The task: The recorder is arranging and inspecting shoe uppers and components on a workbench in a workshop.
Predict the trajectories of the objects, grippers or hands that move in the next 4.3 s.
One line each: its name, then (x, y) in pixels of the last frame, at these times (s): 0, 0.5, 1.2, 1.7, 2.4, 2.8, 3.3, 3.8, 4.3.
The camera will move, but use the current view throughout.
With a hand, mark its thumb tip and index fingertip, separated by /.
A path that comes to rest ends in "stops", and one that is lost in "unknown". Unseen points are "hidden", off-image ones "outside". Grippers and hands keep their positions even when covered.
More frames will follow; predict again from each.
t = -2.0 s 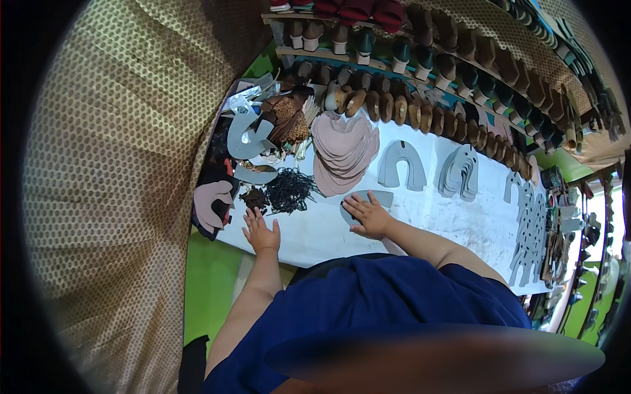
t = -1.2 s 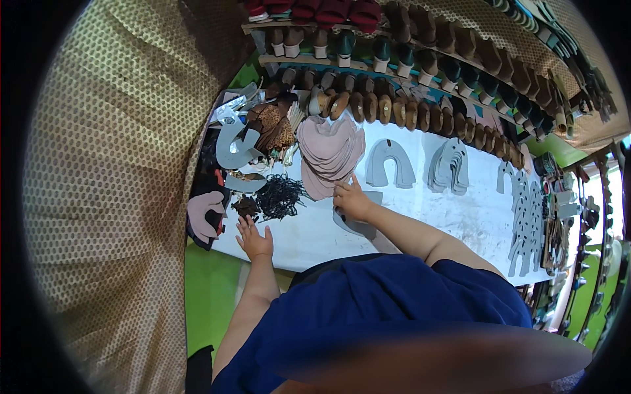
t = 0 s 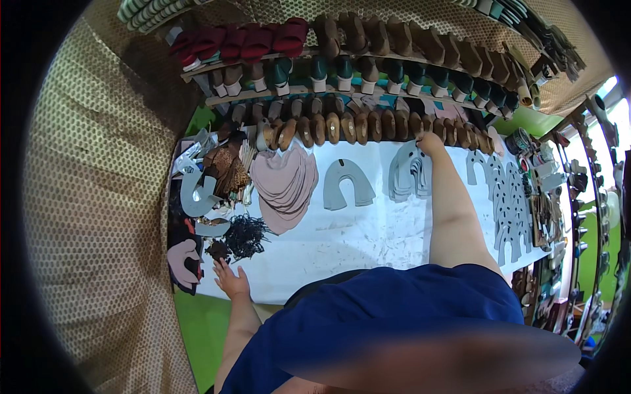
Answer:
grey U-shaped shoe upper: (413, 158) (401, 162) stops
grey U-shaped shoe upper: (344, 170) (344, 170) (339, 172) (360, 213) (295, 249) stops
right hand: (417, 146)/(417, 142) (397, 152)/(404, 140) (348, 171)/(348, 161) (365, 208)/(360, 206) (303, 265)/(286, 252) (310, 268)/(294, 252) (308, 264)/(294, 252) stops

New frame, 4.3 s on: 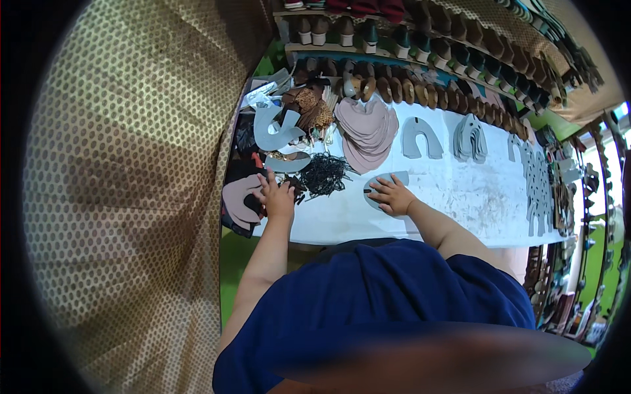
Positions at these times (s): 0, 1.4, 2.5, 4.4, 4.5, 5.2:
left hand: (292, 190)/(289, 183) (369, 205)/(364, 190) (364, 219)/(357, 194) (372, 192)/(369, 191) stops
right hand: (381, 206)/(369, 195) (380, 187)/(381, 184) (381, 193)/(374, 186) (383, 200)/(374, 190) (383, 201)/(374, 190) (387, 195)/(379, 187)

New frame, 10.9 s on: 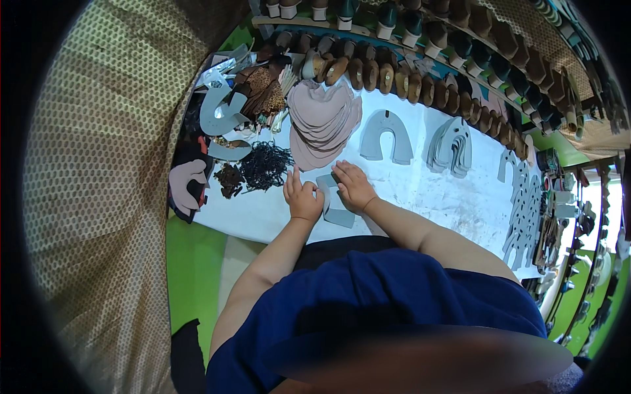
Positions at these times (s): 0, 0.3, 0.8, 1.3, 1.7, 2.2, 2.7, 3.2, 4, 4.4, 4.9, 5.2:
small dark loop tab: hidden hidden hidden hidden hidden hidden hidden (286, 210) (322, 199) stops
left hand: (317, 190)/(314, 189) (318, 190)/(313, 191) (315, 192)/(312, 194) (315, 202)/(313, 182) (320, 206)/(318, 182) (231, 198)/(229, 190) (242, 192)/(242, 191) (278, 209)/(278, 205) (303, 217)/(313, 196) (309, 219)/(320, 200) (304, 203)/(307, 189) (309, 199)/(304, 193)
right hand: (340, 186)/(335, 167) (338, 187)/(335, 170) (335, 192)/(335, 171) (334, 191)/(336, 170) (336, 189)/(337, 168) (344, 184)/(347, 164) (345, 184)/(349, 162) (305, 210)/(304, 200) (324, 205)/(326, 206) (325, 206)/(327, 205) (324, 217)/(321, 205) (320, 218)/(320, 203)

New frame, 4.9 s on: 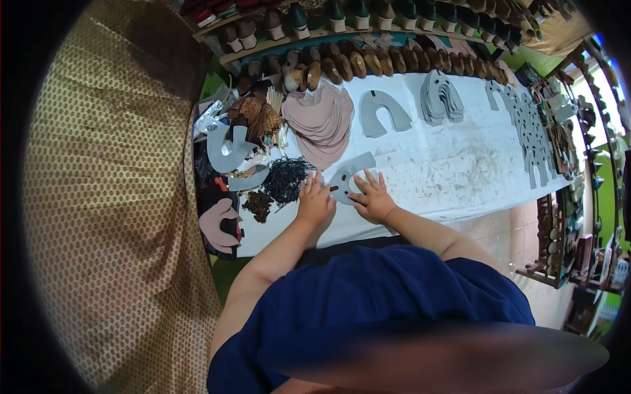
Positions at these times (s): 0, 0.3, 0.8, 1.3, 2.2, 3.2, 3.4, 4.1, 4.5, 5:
grey U-shaped shoe upper: (340, 186) (341, 186) (344, 183) (350, 187) (347, 182) (352, 182) (347, 181) (334, 183) (339, 177) (336, 178)
left hand: (334, 202)/(332, 188) (338, 196)/(331, 193) (345, 195)/(339, 194) (341, 200)/(346, 197) (342, 194)/(341, 193) (351, 198)/(345, 191) (343, 194)/(337, 186) (329, 185)/(322, 184) (341, 194)/(332, 170) (339, 204)/(345, 185)
right hand: (357, 206)/(350, 196) (355, 208)/(349, 195) (356, 206)/(349, 192) (359, 209)/(357, 196) (362, 206)/(354, 193) (365, 196)/(366, 174) (364, 195)/(366, 173) (357, 166)/(364, 152) (356, 161)/(359, 157) (368, 198)/(364, 181)

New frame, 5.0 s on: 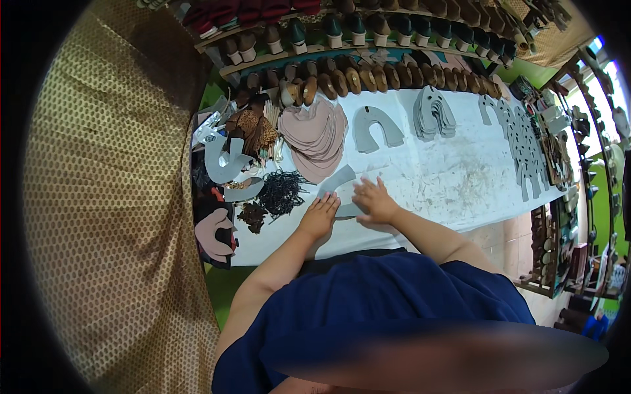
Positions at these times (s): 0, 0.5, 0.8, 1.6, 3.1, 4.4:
grey U-shaped shoe upper: (329, 191) (327, 197) (326, 205) (326, 205) (323, 200) (425, 103)
left hand: (332, 217)/(338, 199) (333, 231)/(332, 206) (332, 230)/(323, 202) (304, 232)/(286, 211) (300, 232)/(284, 211) (341, 219)/(324, 190)
right hand: (361, 212)/(357, 195) (366, 211)/(362, 208) (359, 206)/(353, 191) (340, 237)/(328, 212) (327, 209)/(324, 206) (431, 95)/(429, 91)

